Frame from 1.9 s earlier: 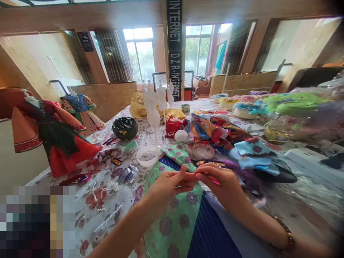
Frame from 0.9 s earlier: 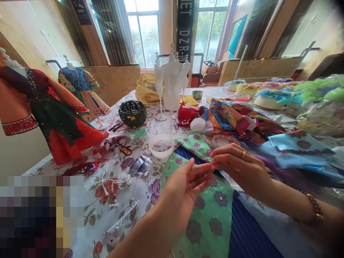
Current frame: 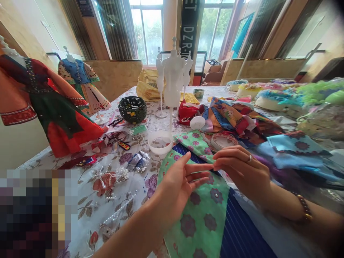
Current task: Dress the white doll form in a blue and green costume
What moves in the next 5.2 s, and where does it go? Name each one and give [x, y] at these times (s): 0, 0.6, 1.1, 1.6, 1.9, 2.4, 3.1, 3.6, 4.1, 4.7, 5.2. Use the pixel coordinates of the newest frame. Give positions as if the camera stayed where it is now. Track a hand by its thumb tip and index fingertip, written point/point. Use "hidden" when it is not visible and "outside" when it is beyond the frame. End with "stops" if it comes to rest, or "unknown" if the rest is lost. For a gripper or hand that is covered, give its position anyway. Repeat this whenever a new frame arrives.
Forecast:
left hand: [191, 154]/[210, 165] [184, 153]/[193, 156] [209, 182]/[210, 168] [213, 190]/[207, 173] [214, 191]/[206, 172] [212, 193]/[202, 170] [214, 193]/[203, 171] [212, 192]/[202, 170] [212, 193]/[202, 170] [168, 152]/[169, 147] [160, 150]/[164, 153]
right hand: [218, 163]/[213, 168] [217, 158]/[216, 166] [209, 171]/[208, 176] [207, 173]/[206, 178] [206, 174]/[205, 178] [205, 176]/[205, 179] [206, 176]/[207, 178] [206, 172]/[206, 174] [204, 172]/[203, 173] [202, 173]/[201, 177] [205, 173]/[202, 177]

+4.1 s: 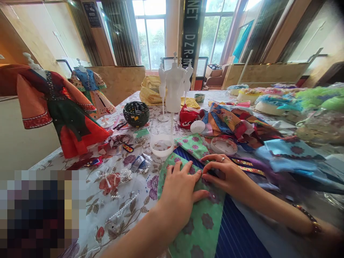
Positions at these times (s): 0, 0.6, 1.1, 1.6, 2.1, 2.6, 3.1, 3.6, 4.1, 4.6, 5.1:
white tape roll: [162, 145] [165, 146] [165, 146] [194, 150] [200, 158] [203, 159] [202, 158] [202, 158] [203, 159] [201, 161] [198, 162]
left hand: [210, 194]/[201, 173] [170, 154]/[170, 150] [162, 152]/[165, 155] [201, 160]/[191, 165] [211, 167]/[196, 171] [216, 175]/[200, 173] [215, 173]/[200, 173] [223, 176]/[204, 165] [218, 177]/[206, 174] [214, 179]/[205, 176] [212, 179]/[206, 179]
right hand: [203, 174]/[202, 175] [202, 175]/[200, 179] [204, 175]/[201, 179] [215, 167]/[209, 154] [217, 169]/[216, 173] [215, 167]/[213, 163] [218, 171]/[216, 175] [215, 174]/[213, 178] [214, 167]/[209, 157] [214, 168]/[213, 168] [215, 167]/[212, 169]

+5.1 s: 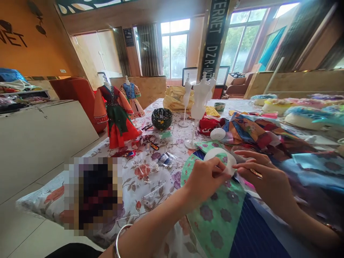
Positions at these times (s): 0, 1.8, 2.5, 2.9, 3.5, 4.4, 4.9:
white tape roll: [220, 162] [213, 156] [214, 162] [214, 160] [214, 153] [183, 144] [183, 146]
left hand: [232, 177]/[227, 176] [225, 169]/[222, 168] [236, 177]/[221, 170] [226, 173]/[220, 167] [229, 169]/[220, 172] [189, 140]/[184, 142] [187, 151]/[185, 153]
right hand: [236, 167]/[233, 169] [237, 168]/[236, 173] [233, 166]/[236, 161] [232, 166]/[234, 161] [228, 165]/[231, 162] [235, 164]/[231, 161] [237, 163]/[231, 160]

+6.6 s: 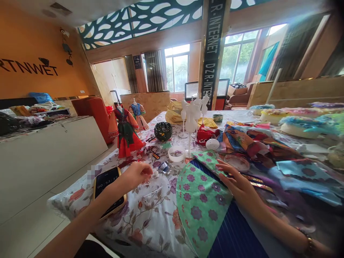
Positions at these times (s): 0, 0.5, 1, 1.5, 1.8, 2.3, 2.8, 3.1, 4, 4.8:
left hand: [148, 176]/[152, 178] [146, 177]/[147, 184] [148, 177]/[149, 184] [148, 181]/[148, 186] [146, 174]/[147, 178] [167, 162]/[168, 167] [163, 163]/[166, 167] [151, 171]/[154, 174] [158, 168]/[157, 167] [204, 166]/[200, 165]
right hand: [219, 174]/[214, 168] [218, 174]/[214, 170] [218, 174]/[214, 168] [218, 174]/[214, 167] [218, 175]/[215, 166] [227, 166]/[223, 162] [228, 166]/[222, 164] [228, 167]/[222, 164] [227, 167]/[222, 164] [229, 176]/[221, 166]

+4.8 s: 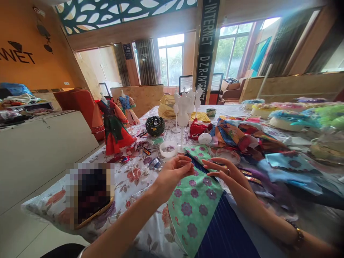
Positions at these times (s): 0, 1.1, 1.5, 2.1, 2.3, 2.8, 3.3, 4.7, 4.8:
left hand: [194, 162]/[191, 162] [205, 160]/[202, 159] [208, 160]/[205, 159] [209, 159]/[204, 160] [208, 159]/[204, 160] [207, 160]/[203, 159] [207, 156]/[205, 156] [206, 159]/[207, 159] [206, 158]/[207, 159]
right hand: [219, 171]/[212, 161] [218, 173]/[215, 159] [216, 179]/[212, 161] [215, 182]/[212, 163] [215, 182]/[212, 163] [217, 178]/[213, 161] [229, 160]/[216, 155] [231, 159]/[217, 155] [232, 160]/[220, 157]

